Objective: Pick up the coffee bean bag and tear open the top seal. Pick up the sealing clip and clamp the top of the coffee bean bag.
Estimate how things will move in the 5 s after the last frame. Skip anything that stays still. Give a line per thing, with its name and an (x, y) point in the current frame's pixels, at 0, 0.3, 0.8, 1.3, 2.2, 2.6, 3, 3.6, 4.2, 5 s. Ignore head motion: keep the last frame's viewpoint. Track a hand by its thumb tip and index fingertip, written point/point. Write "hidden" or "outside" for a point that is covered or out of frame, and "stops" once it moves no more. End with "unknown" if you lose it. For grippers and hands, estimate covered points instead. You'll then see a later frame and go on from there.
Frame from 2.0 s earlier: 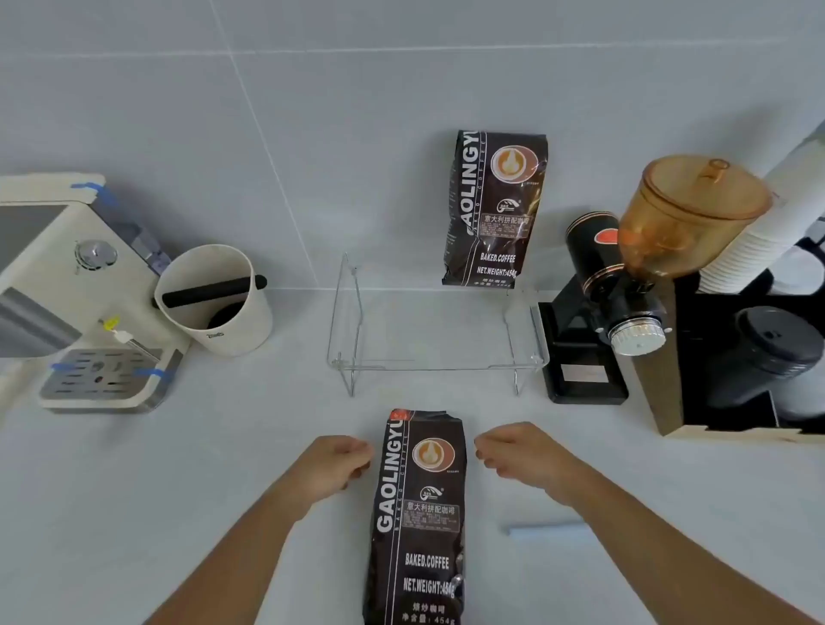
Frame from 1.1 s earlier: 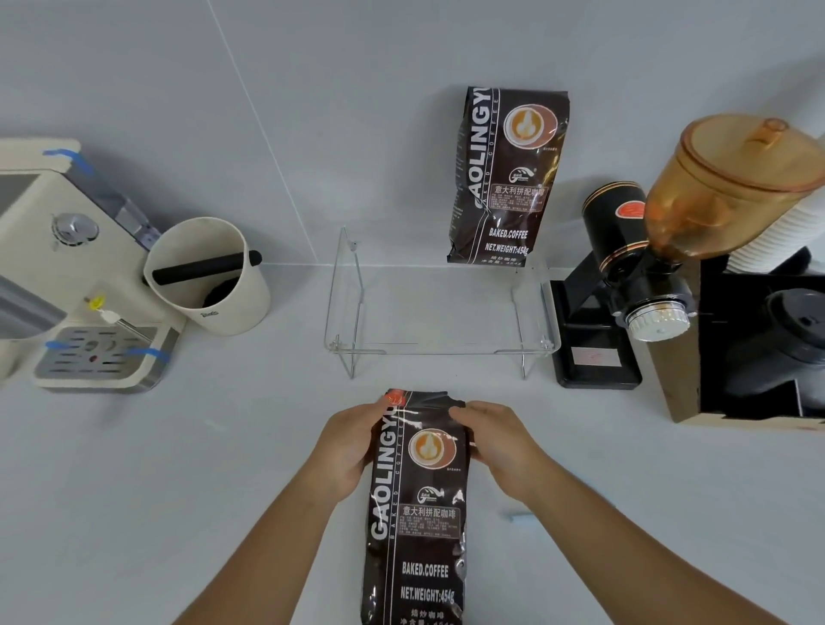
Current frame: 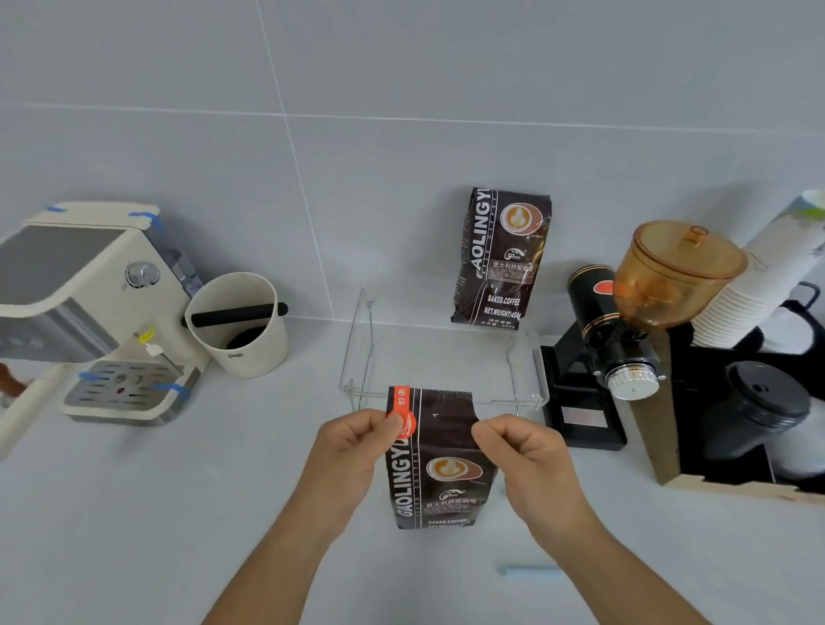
dark brown coffee bean bag: (438, 464) (440, 460) (438, 459) (432, 462) (431, 476) (438, 485) (435, 493) (433, 489) stops
light blue sealing clip: (541, 571) (541, 571) (541, 571) (541, 571) (541, 571) (541, 571) (541, 571) (541, 571) (541, 571) (563, 548)
left hand: (400, 416)/(408, 444) (408, 413)/(414, 434) (398, 419)/(403, 426) (402, 417)/(402, 386) (397, 425)/(419, 414) (416, 456)/(423, 424) (427, 452)/(437, 450) (402, 450)/(414, 447) (390, 459)/(395, 460) (381, 459)/(393, 445)
right hand: (478, 429)/(472, 451) (474, 423)/(470, 407) (474, 421)/(463, 399) (448, 422)/(445, 400) (451, 419)/(440, 418) (449, 438)/(434, 437) (449, 458)/(431, 454) (473, 447)/(460, 443) (536, 447)/(526, 433) (590, 550)/(593, 566)

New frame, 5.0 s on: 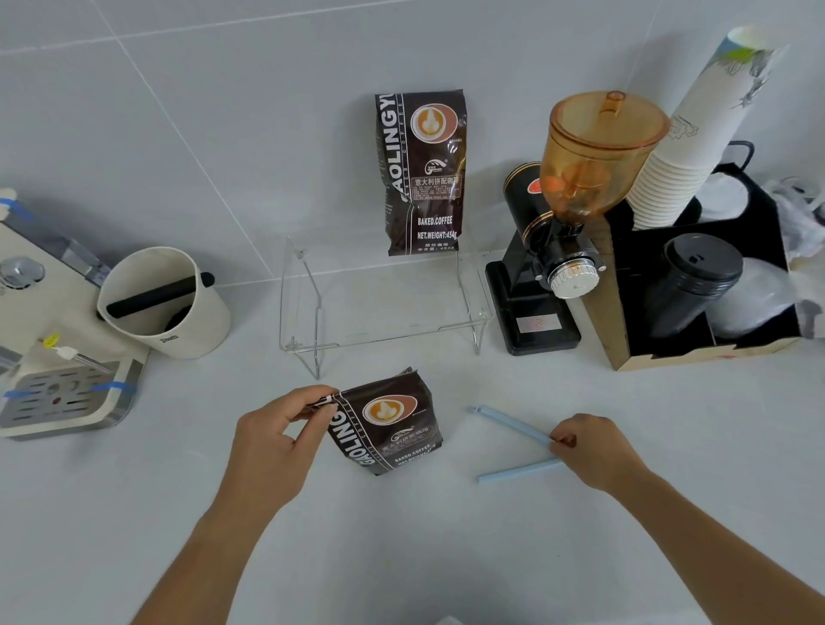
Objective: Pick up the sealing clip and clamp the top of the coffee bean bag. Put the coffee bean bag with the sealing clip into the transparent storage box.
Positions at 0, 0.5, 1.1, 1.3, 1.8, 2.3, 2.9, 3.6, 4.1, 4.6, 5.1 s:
light blue sealing clip: (526, 448) (522, 437) (443, 375) (391, 376) (357, 376) (352, 380) (347, 380) (353, 383) (352, 382) (358, 375) (349, 374)
left hand: (327, 411)/(336, 394) (333, 407)/(336, 397) (333, 403)/(338, 389) (333, 405)/(335, 390) (334, 407)/(341, 390) (333, 403)/(337, 390) (321, 417)/(297, 377) (321, 401)/(295, 404) (321, 400)/(293, 417) (347, 430)/(337, 394) (350, 438)/(352, 411)
right hand: (554, 443)/(556, 457) (562, 435)/(560, 448) (497, 361)/(492, 371) (447, 356)/(440, 362) (418, 351)/(406, 362) (417, 392)/(400, 367) (415, 384)/(399, 370) (415, 380)/(404, 369) (417, 378)/(403, 359) (425, 405)/(411, 393) (415, 405)/(401, 399)

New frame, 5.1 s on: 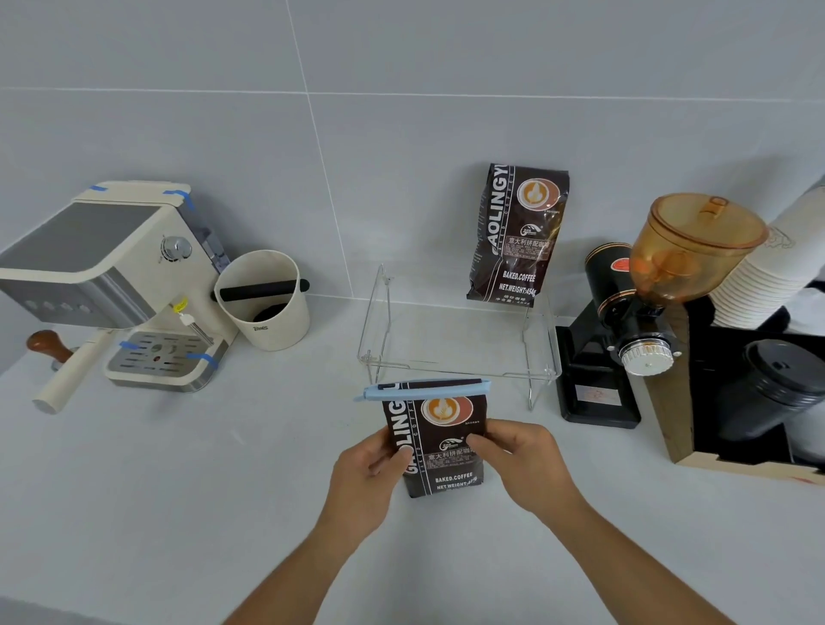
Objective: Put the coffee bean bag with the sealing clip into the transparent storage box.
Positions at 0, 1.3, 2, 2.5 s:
dark brown coffee bean bag: (437, 438) (418, 225) (423, 230) (425, 230)
light blue sealing clip: (427, 390) (408, 160) (419, 165) (420, 163)
left hand: (406, 453)/(413, 428) (387, 222)/(400, 210) (396, 234)/(404, 215) (400, 234)/(405, 209)
right hand: (473, 438)/(461, 428) (449, 224)/(432, 219) (447, 232)/(437, 208) (449, 233)/(441, 210)

